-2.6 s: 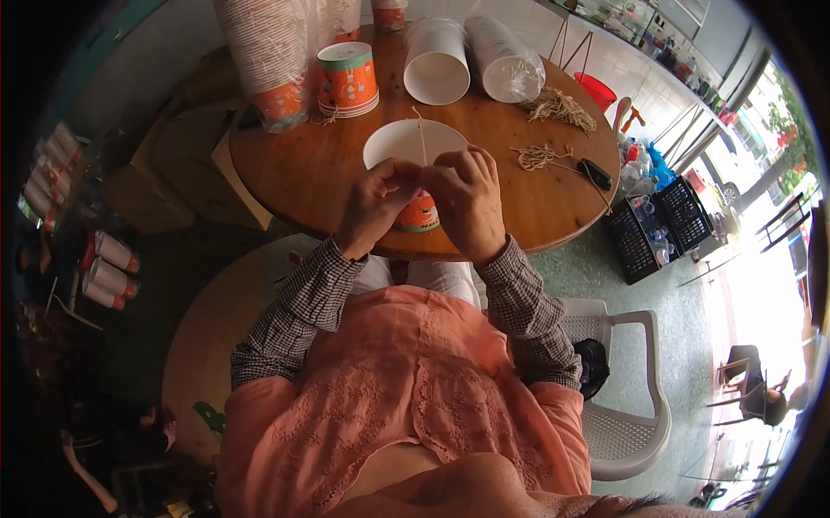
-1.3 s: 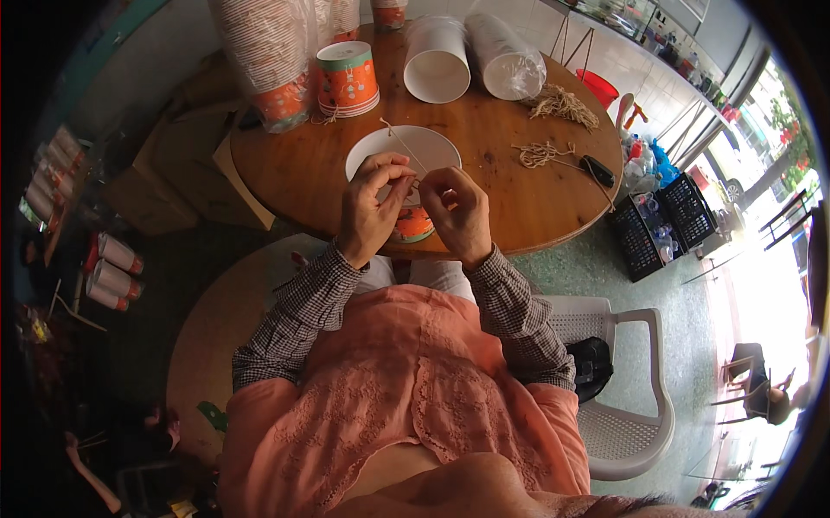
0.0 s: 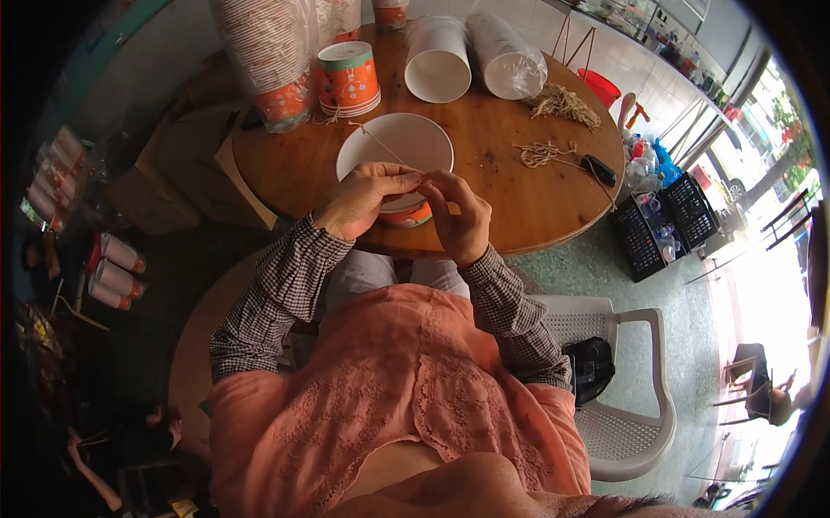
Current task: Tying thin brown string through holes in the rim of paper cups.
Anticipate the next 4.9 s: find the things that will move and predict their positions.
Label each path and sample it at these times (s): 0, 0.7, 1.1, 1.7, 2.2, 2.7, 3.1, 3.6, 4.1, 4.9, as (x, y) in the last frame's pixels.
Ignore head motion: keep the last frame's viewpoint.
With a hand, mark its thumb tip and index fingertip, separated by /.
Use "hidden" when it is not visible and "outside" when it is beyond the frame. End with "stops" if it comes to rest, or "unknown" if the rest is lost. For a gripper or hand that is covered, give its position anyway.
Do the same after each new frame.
orange printed paper cup: (397, 166) (415, 178) (416, 180) (419, 181) (419, 182) (417, 182) (413, 182) (420, 189) (418, 177) (399, 93)
thin brown string: (389, 152) (412, 152) (412, 156) (422, 169) (424, 166) (426, 162) (425, 154) (451, 181) (468, 152) hidden
left hand: (414, 171)/(426, 176) (432, 186)/(435, 182) (433, 188)/(430, 184) (423, 192)/(420, 193) (428, 194)/(427, 193) (421, 202)/(419, 201) (430, 189)/(426, 181) (423, 210)/(413, 208) (407, 199)/(401, 195) (342, 88)/(345, 86)
right hand: (431, 188)/(433, 175) (442, 187)/(441, 179) (449, 191)/(446, 184) (451, 192)/(448, 186) (453, 193)/(450, 187) (454, 188)/(453, 184) (441, 188)/(439, 178) (474, 168)/(468, 146) (488, 179)/(491, 175) (459, 167)/(456, 158)

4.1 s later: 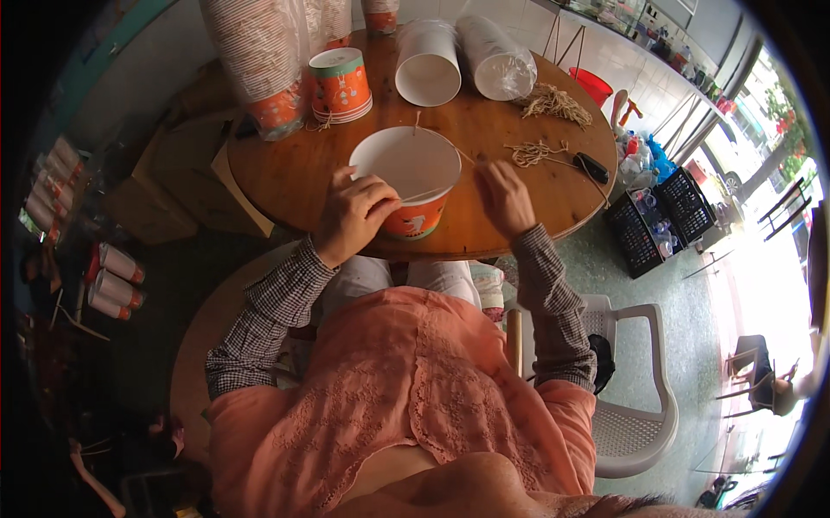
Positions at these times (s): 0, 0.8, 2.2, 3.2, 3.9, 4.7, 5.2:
orange printed paper cup: (407, 180) (388, 97) (339, 68) (337, 81) (339, 69) stops
left hand: (398, 202)/(392, 198) (332, 94)/(335, 92) (315, 99)/(310, 96) (322, 115)/(313, 112) (381, 118)/(380, 110) (401, 95)/(394, 101) (394, 109)/(389, 106)
right hand: (478, 180)/(481, 176) (449, 169)/(446, 160) (365, 86)/(370, 74) (367, 103)/(372, 96) (443, 103)/(443, 99) (475, 113)/(478, 109) (457, 101)/(459, 102)

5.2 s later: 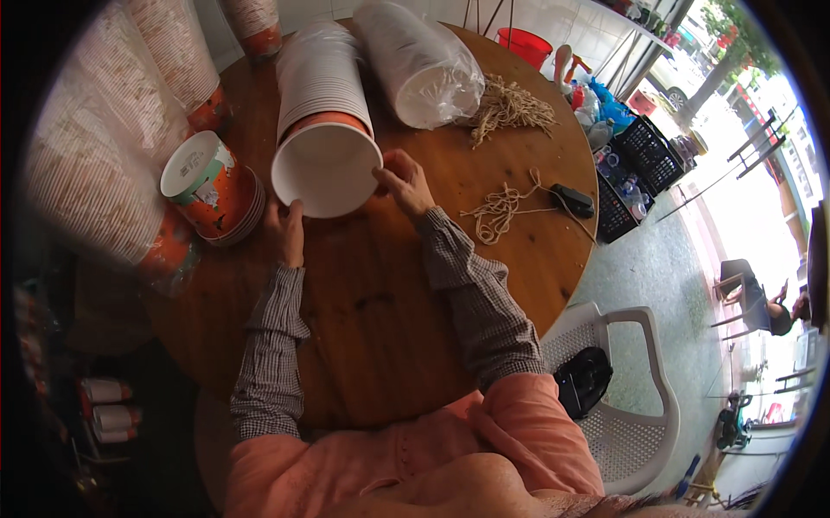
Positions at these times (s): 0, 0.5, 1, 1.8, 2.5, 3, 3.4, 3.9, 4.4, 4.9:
orange printed paper cup: (326, 164) (291, 225) (256, 246) stops
thin brown string: hidden hidden (493, 246) (435, 239) (456, 237) (454, 238) stops
small tangle of brown strings: (497, 211) (497, 211) (516, 248) (536, 191) (534, 219) stops
left hand: (296, 198)/(288, 190) (257, 259)/(247, 251) (367, 281)/(372, 269) (348, 259)/(364, 263) (358, 258)/(361, 261) (339, 249)/(361, 277) (351, 254)/(354, 272) (360, 261)/(359, 263) (363, 262)/(358, 261) (357, 262)/(352, 260)
right hand: (377, 166)/(380, 161) (534, 198)/(535, 194) (449, 243)/(444, 249) (518, 164)/(519, 160) (369, 264)/(364, 248) (380, 253)/(381, 250) (371, 267)/(373, 260) (374, 262)/(378, 254) stops

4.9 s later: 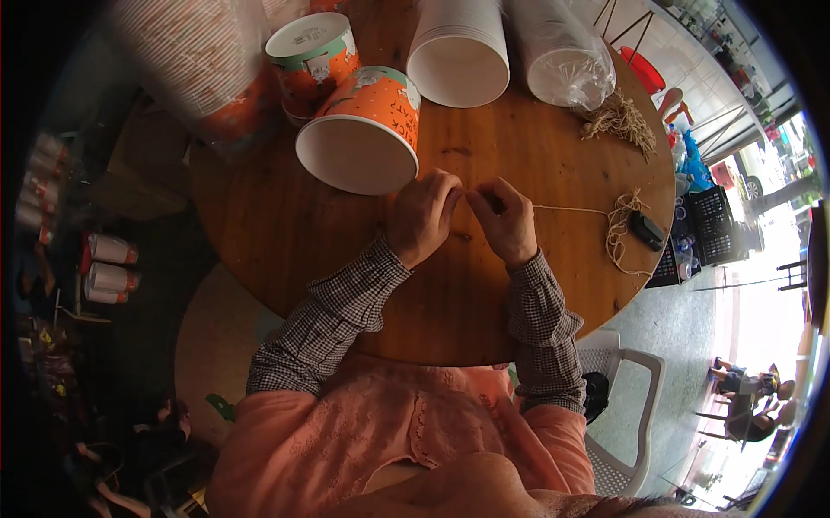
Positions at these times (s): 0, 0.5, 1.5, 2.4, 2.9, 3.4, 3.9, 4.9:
orange printed paper cup: (361, 131) (361, 131) (437, 132) (443, 132) (430, 127) (412, 137) (406, 135) (416, 136)
thin brown string: (552, 207) (559, 226) (545, 211) (534, 208) (533, 199) (533, 211) (532, 206) (517, 199)
left hand: (458, 190)/(456, 185) (429, 177)/(399, 160) (418, 180)/(422, 163) (391, 158)/(397, 148) (385, 153)/(389, 149) (418, 168)/(425, 159) (398, 163)/(409, 155) (412, 162)/(413, 152)
right hand: (472, 196)/(479, 194) (495, 179)/(489, 181) (461, 188)/(468, 181) (453, 197)/(458, 190) (442, 203)/(446, 195) (433, 216)/(436, 209) (430, 213)/(434, 206) (415, 223)/(412, 212)

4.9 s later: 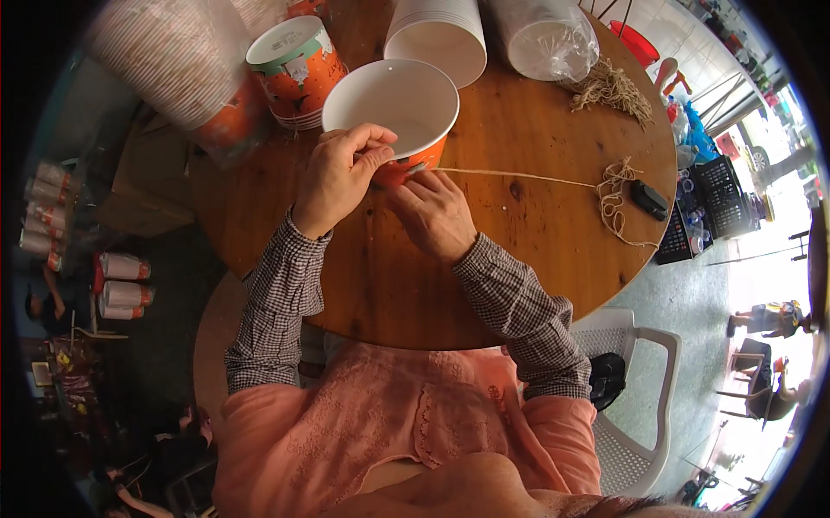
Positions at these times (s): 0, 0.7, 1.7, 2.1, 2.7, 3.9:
orange printed paper cup: (393, 122) (383, 121) (371, 134) (374, 135) (374, 133) (393, 134)
thin brown string: (501, 172) (502, 198) (512, 195) (511, 194) (456, 160) (448, 198)
left hand: (390, 147)/(391, 137) (391, 140)/(390, 130) (391, 160)/(397, 148) (397, 161)/(402, 148) (394, 154)/(388, 150) (431, 166)/(423, 158)
right hand: (402, 207)/(396, 196) (402, 203)/(400, 192) (434, 160)/(427, 162) (428, 159)/(422, 158) (476, 156)/(477, 152) (434, 139)/(438, 153)

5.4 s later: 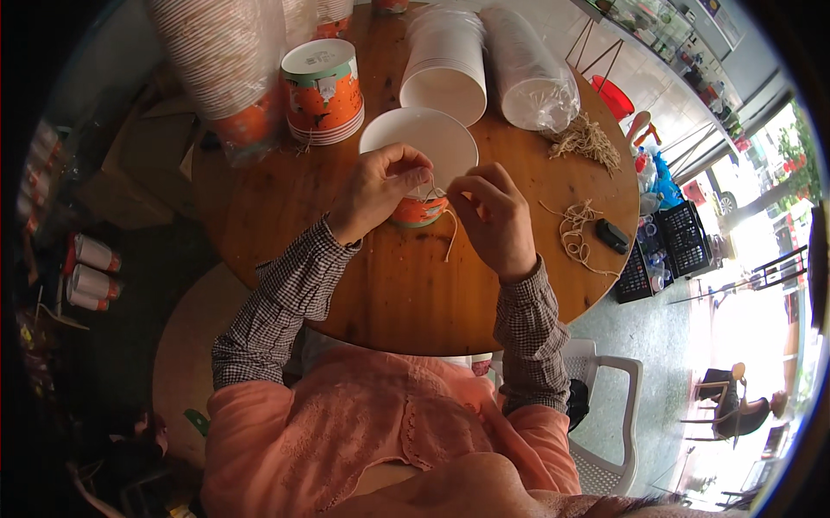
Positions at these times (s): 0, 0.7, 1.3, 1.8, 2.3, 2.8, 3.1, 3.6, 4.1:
thin brown string: (453, 220) (455, 227) (453, 229) (460, 234) (458, 230) (457, 245) (454, 234) (504, 209) (553, 212)
left hand: (428, 173)/(430, 168) (438, 176)/(438, 169) (434, 177)/(436, 170) (442, 175)/(446, 180) (435, 182)/(439, 179) (433, 212)/(438, 201) (454, 192)/(450, 180) (446, 212)/(439, 209) (402, 193)/(414, 193)
right hand: (465, 191)/(465, 185) (455, 178)/(449, 177) (452, 190)/(452, 184) (453, 187)/(456, 178) (460, 190)/(463, 185) (467, 187)/(473, 182) (465, 184)/(471, 177) (563, 140)/(572, 139) (607, 208)/(587, 190)

